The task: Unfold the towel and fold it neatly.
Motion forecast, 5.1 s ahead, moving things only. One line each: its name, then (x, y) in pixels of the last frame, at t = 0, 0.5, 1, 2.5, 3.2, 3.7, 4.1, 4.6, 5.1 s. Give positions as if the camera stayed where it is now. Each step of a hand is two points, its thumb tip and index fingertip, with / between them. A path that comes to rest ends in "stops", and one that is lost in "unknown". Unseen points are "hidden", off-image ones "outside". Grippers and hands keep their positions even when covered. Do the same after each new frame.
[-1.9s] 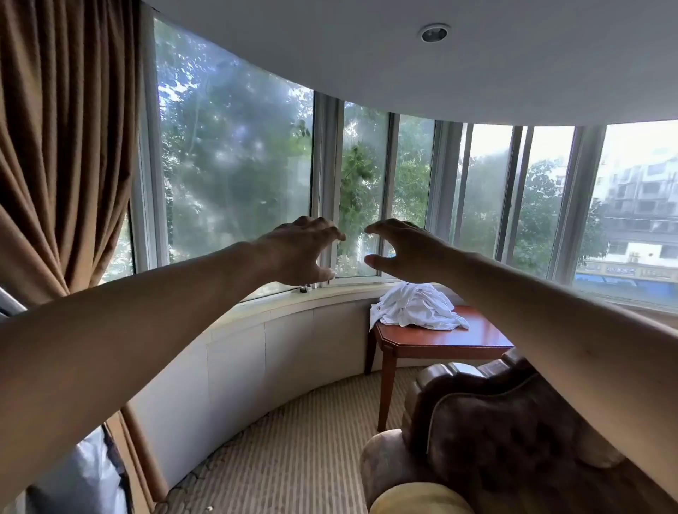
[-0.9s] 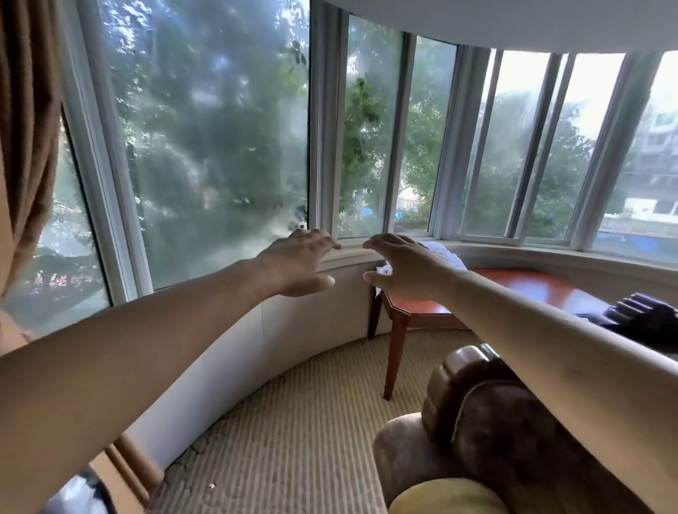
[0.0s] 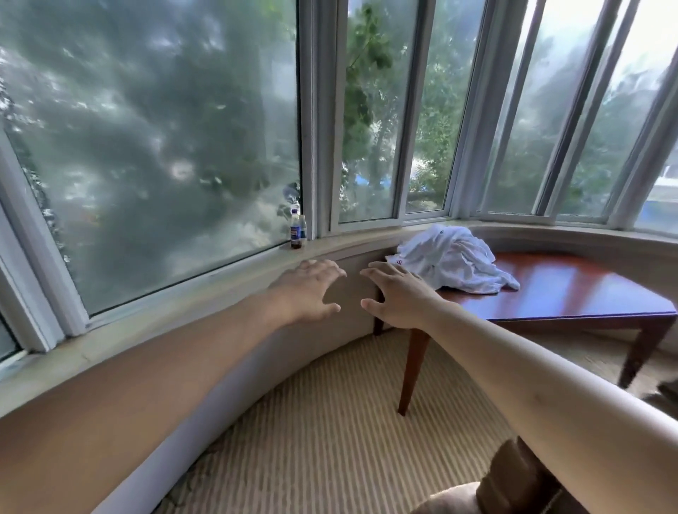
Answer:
bunch of white towels: (447, 250) (447, 250) (447, 250) (447, 250) (447, 250) (447, 250) (447, 250) (441, 260) (442, 264)
left hand: (340, 305)/(344, 269) (374, 248)/(374, 228) (382, 237)/(385, 222) (473, 229)/(472, 221) (458, 235)/(455, 224) (461, 234)/(445, 225) (459, 249)/(448, 232) (451, 252)/(445, 237) (451, 246)/(449, 239)
right hand: (361, 298)/(362, 265) (387, 248)/(386, 229) (398, 238)/(399, 226) (486, 233)/(482, 225) (468, 235)/(463, 228) (461, 238)/(453, 228) (464, 250)/(451, 234) (458, 253)/(447, 242) (462, 246)/(456, 241)

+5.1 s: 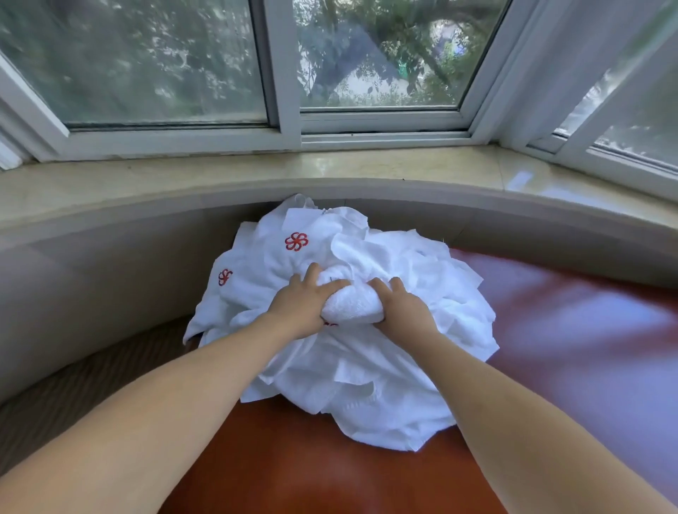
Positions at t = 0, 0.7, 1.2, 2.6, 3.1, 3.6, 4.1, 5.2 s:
bunch of white towels: (350, 297) (466, 302) (643, 335) (609, 381) stops
bunch of white towels with purple flower: hidden hidden hidden (339, 290) (339, 290) (339, 290) (324, 296) (533, 321)
left hand: (332, 317)/(346, 279) (529, 338)/(545, 291) outside (532, 341)/(524, 280) (353, 330)/(350, 268) (311, 332)/(316, 260) (304, 302)/(311, 271) (603, 309)/(613, 262)
right hand: (374, 316)/(372, 288) (581, 337)/(579, 300) outside (582, 324)/(554, 308) (383, 316)/(382, 266) (332, 332)/(330, 258) (324, 307)/(332, 275) (670, 319)/(661, 288)

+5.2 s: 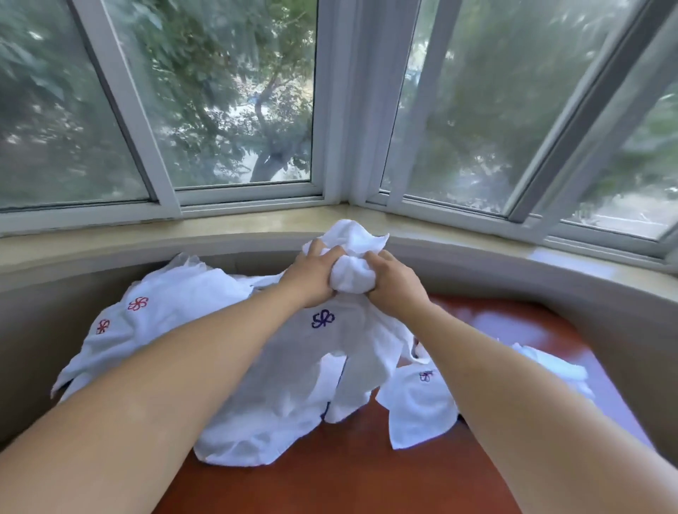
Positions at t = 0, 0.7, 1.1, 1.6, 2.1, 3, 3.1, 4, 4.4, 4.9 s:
bunch of white towels with purple flower: (339, 318) (486, 352) (477, 386) (472, 394) (481, 371) stops
bunch of white towels with red flowers: (169, 313) (169, 313) (169, 313) (169, 313) (169, 313) (169, 313) (169, 313) (169, 313) (137, 295) (152, 312)
left hand: (338, 287)/(342, 256) (547, 311)/(552, 285) (502, 398)/(525, 343) (501, 390)/(521, 336) (501, 386)/(515, 342) (272, 330)/(274, 280) (242, 334)/(242, 284) (163, 342)/(162, 290) (162, 340)/(166, 297) (158, 327)/(164, 297)
right hand: (369, 285)/(362, 266) (593, 318)/(578, 290) (512, 397)/(544, 351) (509, 389)/(540, 343) (522, 388)/(540, 345) (282, 328)/(288, 279) (254, 331)/(258, 282) (170, 340)/(182, 290) (174, 336)/(185, 299) (195, 317)/(191, 302)

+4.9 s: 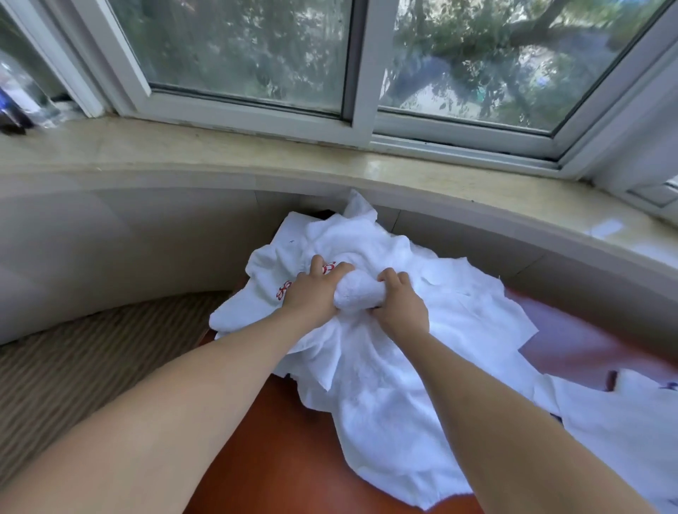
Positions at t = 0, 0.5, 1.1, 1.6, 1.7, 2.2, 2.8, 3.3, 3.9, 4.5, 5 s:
bunch of white towels with red flowers: (358, 307) (503, 351) outside outside outside outside outside (659, 441) stops
bunch of crumpled white towels: hidden (406, 309) (406, 309) (406, 309) (406, 309) (406, 309) (406, 309) (406, 309) (406, 309) (406, 309) (355, 326)
left hand: (336, 304)/(348, 267) (485, 308)/(508, 265) outside outside outside outside outside outside (489, 391)/(481, 320) (348, 341)/(346, 278) (350, 318)/(342, 268)
right hand: (381, 307)/(380, 285) (546, 328)/(557, 291) outside outside outside outside outside outside (527, 410)/(524, 342) (373, 340)/(375, 284) (364, 319)/(366, 265)

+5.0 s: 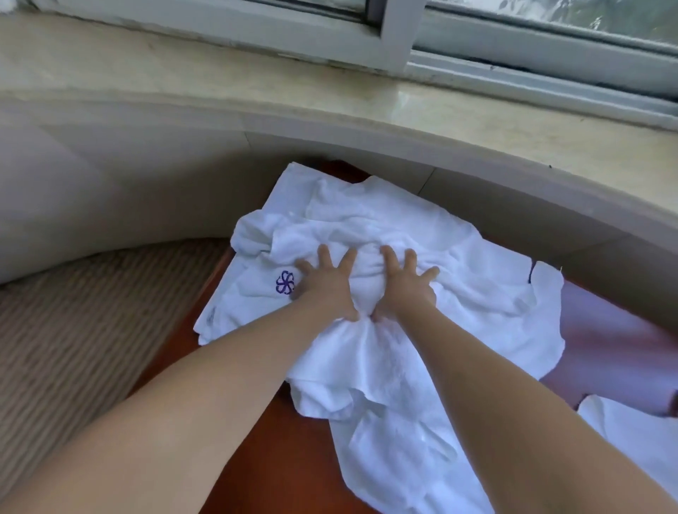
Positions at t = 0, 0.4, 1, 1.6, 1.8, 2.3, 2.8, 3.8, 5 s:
bunch of crumpled white towels: (366, 307) (367, 301) (428, 325) outside outside outside outside outside outside
left hand: (358, 319)/(352, 250) (334, 308)/(351, 269) (445, 399)/(490, 330) unknown
right hand: (376, 318)/(385, 247) (393, 304)/(393, 273) (566, 388)/(573, 345) unknown

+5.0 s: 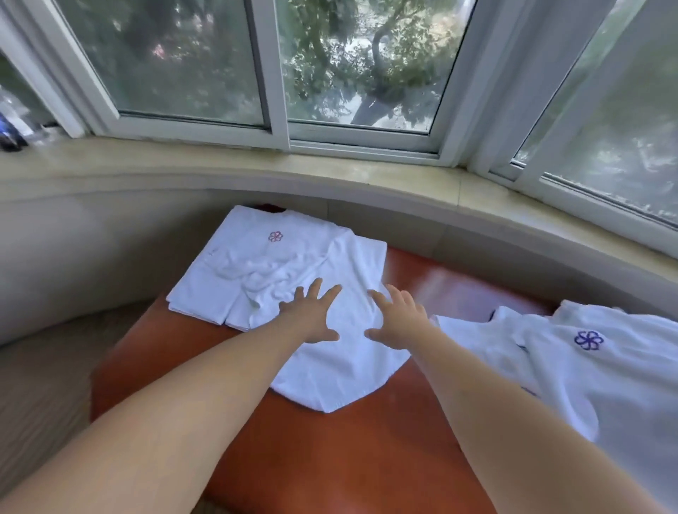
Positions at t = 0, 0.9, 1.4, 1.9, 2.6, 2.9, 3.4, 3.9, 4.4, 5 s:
white towel with embroidered flower: (323, 297) (287, 292) (290, 287) (323, 278) outside outside outside outside outside (626, 457)
left hand: (338, 337)/(339, 284) (265, 293)/(263, 281) (253, 289)/(262, 282) (284, 233)/(284, 235) outside outside (660, 411)/(652, 369) outside/(673, 386) outside outside/(613, 412)
right hand: (365, 331)/(371, 288) (315, 307)/(316, 299) (319, 303)/(315, 301) (376, 258)/(374, 251) outside outside outside outside outside outside/(668, 445)

